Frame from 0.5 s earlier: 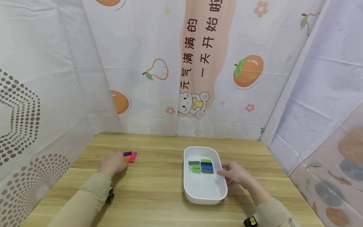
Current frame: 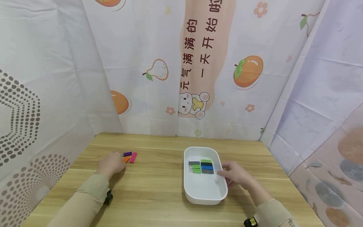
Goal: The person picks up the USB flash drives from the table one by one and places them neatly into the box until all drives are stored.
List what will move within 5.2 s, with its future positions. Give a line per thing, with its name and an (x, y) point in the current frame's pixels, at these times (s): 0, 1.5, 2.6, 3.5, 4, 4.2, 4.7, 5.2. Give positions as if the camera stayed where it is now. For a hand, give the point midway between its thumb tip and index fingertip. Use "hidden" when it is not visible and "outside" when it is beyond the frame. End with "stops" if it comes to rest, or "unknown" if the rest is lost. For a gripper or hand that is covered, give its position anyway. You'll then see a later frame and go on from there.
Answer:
orange USB flash drive: (126, 160) (148, 149) (172, 146) (192, 155) (198, 163) (198, 164) (199, 166) (199, 170)
left hand: (119, 163) (141, 154) (167, 151) (185, 160) (191, 168) (191, 169) (192, 171) (192, 173)

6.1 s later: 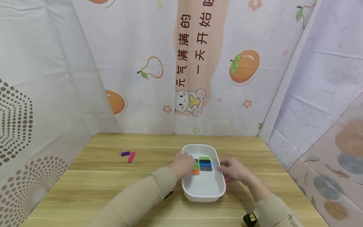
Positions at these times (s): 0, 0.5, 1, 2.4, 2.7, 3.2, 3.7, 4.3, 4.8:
left hand: (189, 172) (190, 172) (190, 171) (166, 150) (159, 145) (147, 138) (133, 144) (128, 160) (126, 163)

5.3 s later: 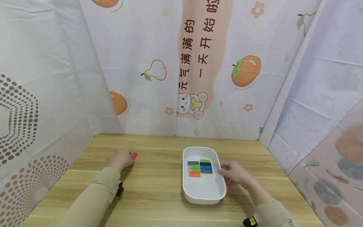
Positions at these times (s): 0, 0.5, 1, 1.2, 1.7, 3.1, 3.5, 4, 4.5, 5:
pink USB flash drive: (134, 156) (135, 157) (136, 156) (139, 155) (149, 150) (182, 154) (191, 157) (199, 161) (205, 167) (208, 171)
left hand: (127, 163) (127, 162) (130, 162) (134, 161) (141, 157) (175, 159) (184, 162) (192, 167) (197, 171) (199, 174)

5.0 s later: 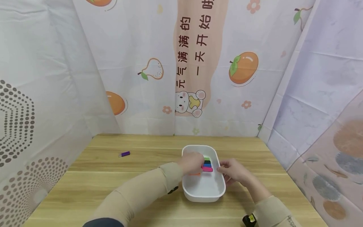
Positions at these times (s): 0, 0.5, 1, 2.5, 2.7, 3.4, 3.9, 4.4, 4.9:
left hand: (198, 172) (199, 173) (199, 173) (203, 167) (201, 163) (178, 148) (161, 141) (146, 137) (131, 138)

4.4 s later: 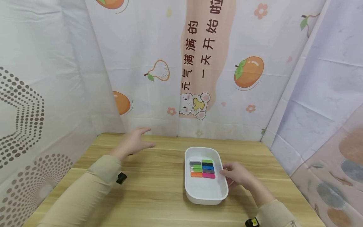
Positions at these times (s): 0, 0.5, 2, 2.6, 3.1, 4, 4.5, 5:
purple USB flash drive: (129, 153) (129, 153) (129, 153) (129, 153) (129, 153) (134, 147) (146, 144) (157, 146)
left hand: (151, 137) (136, 137) (121, 155) (121, 159) (120, 160) (126, 153) (138, 149) (150, 151)

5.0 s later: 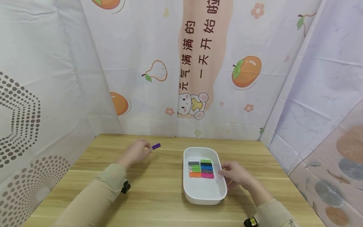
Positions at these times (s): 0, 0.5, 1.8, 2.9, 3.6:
purple USB flash drive: (155, 146) (167, 149) (197, 164) (198, 176) (197, 179)
left hand: (149, 151) (160, 155) (190, 168) (190, 179) (189, 180)

